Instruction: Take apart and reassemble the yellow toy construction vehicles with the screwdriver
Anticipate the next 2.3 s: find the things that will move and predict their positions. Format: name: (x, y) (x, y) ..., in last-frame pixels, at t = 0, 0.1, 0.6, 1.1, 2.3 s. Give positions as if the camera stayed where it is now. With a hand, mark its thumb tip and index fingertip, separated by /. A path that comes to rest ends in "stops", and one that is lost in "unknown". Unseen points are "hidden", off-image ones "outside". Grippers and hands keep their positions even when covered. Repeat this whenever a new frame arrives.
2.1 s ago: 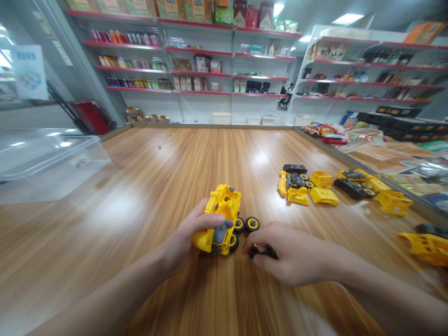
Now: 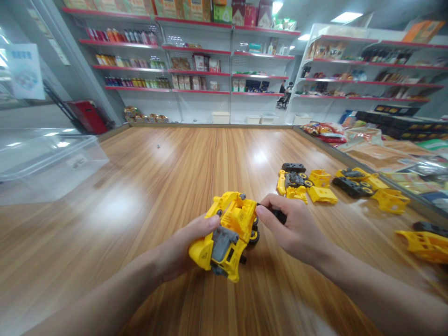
yellow toy truck body with grey cab roof: (229, 239) (230, 241) (237, 273) (240, 294) (231, 297)
black screwdriver: (275, 213) (276, 213) (270, 226) (270, 245) (272, 245)
yellow toy excavator arm with bucket: (211, 230) (213, 233) (224, 276) (235, 287) (247, 282)
left hand: (219, 217)/(245, 226) (216, 211)/(246, 228) (232, 240)/(246, 251) (236, 268)/(242, 276) (233, 239)/(229, 271)
right hand: (259, 210)/(262, 221) (260, 209)/(266, 225) (256, 229)/(263, 240) (258, 253)/(270, 263) (256, 250)/(274, 260)

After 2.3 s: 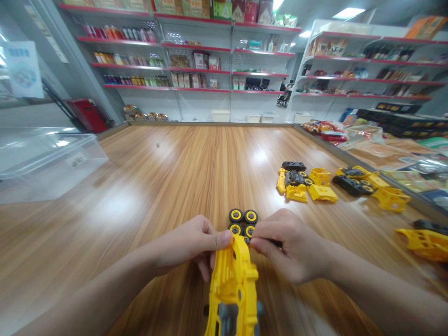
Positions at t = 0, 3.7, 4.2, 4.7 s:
yellow toy truck body with grey cab roof: (230, 295) hidden hidden (198, 294)
black screwdriver: (271, 243) (260, 238) (259, 238) (260, 235)
yellow toy excavator arm with bucket: (246, 280) hidden hidden (217, 251)
right hand: (255, 248)/(274, 258) (246, 242)/(245, 246) (242, 242)/(241, 246) (239, 241)/(240, 244)

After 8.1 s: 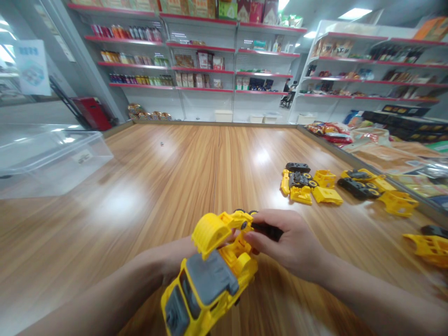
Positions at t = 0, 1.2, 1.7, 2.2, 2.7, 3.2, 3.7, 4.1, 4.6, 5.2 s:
yellow toy truck body with grey cab roof: hidden (198, 312) (205, 220) (196, 207) stops
black screwdriver: (266, 230) hidden hidden hidden (262, 248) (264, 241) (255, 244) (251, 244) (257, 241) (264, 238)
yellow toy excavator arm with bucket: (225, 225) (270, 201) (266, 202) (255, 219) (243, 236) (237, 237) (238, 241) (237, 243) (239, 247) (239, 238)
right hand: (246, 237)/(246, 238) (254, 223)/(252, 221) (251, 221)/(250, 209) (250, 242)/(244, 238) (247, 262)/(244, 269) (249, 241)/(255, 261) (247, 241)/(254, 272) (247, 246)/(257, 274) (246, 247)/(259, 274) (249, 239)/(255, 249)

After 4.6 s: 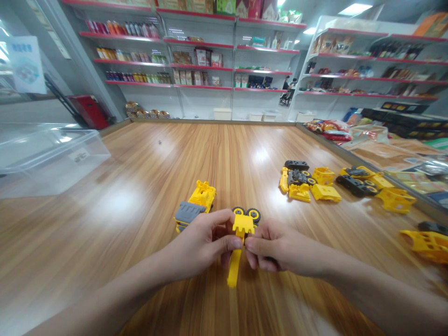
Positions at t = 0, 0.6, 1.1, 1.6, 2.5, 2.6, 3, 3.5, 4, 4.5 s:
black screwdriver: (255, 239) (262, 235) (263, 232) (265, 234) (265, 220) (265, 220) (271, 217) (278, 204) (278, 210) (276, 210)
yellow toy excavator arm with bucket: (237, 245) (237, 236) (237, 235) (237, 235) (235, 232) (235, 232) (242, 238) (276, 224) (267, 227) (264, 228)
left hand: (246, 243)/(242, 242) (242, 227)/(236, 230) (242, 226)/(237, 230) (242, 226)/(237, 230) (241, 221)/(236, 228) (241, 221)/(237, 229) (249, 235)/(252, 239) (249, 242)/(255, 232) (191, 195)/(197, 192) (196, 193)/(189, 180)
right hand: (245, 244)/(257, 271) (248, 236)/(254, 246) (249, 231)/(253, 246) (250, 234)/(252, 241) (257, 219)/(252, 219) (257, 218)/(251, 217) (250, 214)/(248, 225) (272, 202)/(277, 210) (269, 207)/(274, 218) (269, 207)/(268, 217)

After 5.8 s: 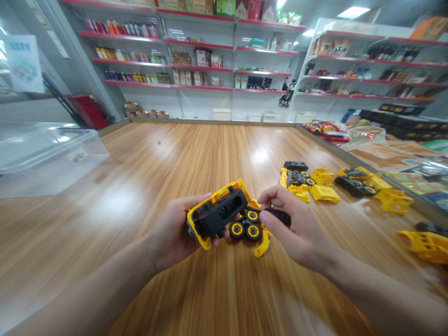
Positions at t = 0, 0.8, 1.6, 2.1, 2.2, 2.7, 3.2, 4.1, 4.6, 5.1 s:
yellow toy truck body with grey cab roof: (217, 213) (226, 220) (229, 216) (237, 213) (236, 213) (223, 207) (228, 211) (230, 214) (226, 212) (231, 217)
black screwdriver: (276, 216) (272, 218) (269, 211) (267, 214) (270, 211) (267, 208) (272, 212) (273, 216) (273, 214) (270, 217)
left hand: (217, 198)/(232, 202) (221, 202)/(238, 216) (223, 199)/(243, 210) (235, 222)/(242, 194) (235, 222)/(242, 195) (212, 191)/(233, 202) (219, 196)/(235, 208) (221, 198)/(238, 215) (217, 194)/(237, 208) (223, 200)/(242, 215)
right hand: (262, 214)/(259, 209) (257, 217)/(258, 220) (260, 213)/(257, 200) (255, 207)/(252, 223) (255, 208)/(256, 226) (262, 205)/(264, 204) (259, 207)/(265, 206) (257, 210)/(265, 207) (257, 208)/(266, 205) (257, 213)/(263, 209)

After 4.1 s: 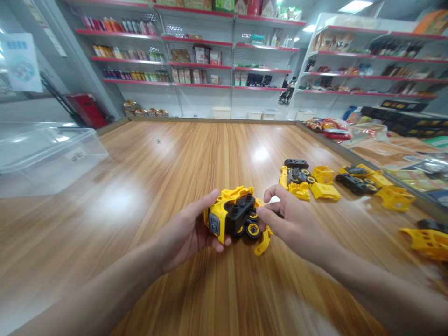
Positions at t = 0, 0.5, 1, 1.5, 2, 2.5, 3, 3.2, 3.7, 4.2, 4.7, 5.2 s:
black screwdriver: (273, 214) (273, 212) (270, 215) (271, 222) (274, 221) (267, 211) (268, 220) (271, 223) (271, 227) (271, 227) (270, 218) (274, 214)
left hand: (221, 197)/(238, 213) (217, 193)/(237, 206) (223, 198)/(242, 213) (235, 218)/(246, 197) (236, 221)/(247, 198) (227, 208)/(245, 200) (230, 214)/(242, 194) (230, 216)/(244, 196) (229, 215)/(242, 195) (231, 215)/(242, 195) (223, 196)/(236, 199) (231, 208)/(234, 193)
right hand: (257, 208)/(265, 205) (257, 206)/(267, 203) (257, 211)/(263, 207) (256, 209)/(259, 223) (260, 206)/(261, 217) (264, 200)/(261, 195) (256, 205)/(258, 218) (255, 207)/(257, 221) (251, 210)/(255, 224) (252, 211)/(253, 223) (255, 215)/(263, 226) (260, 212)/(264, 223)

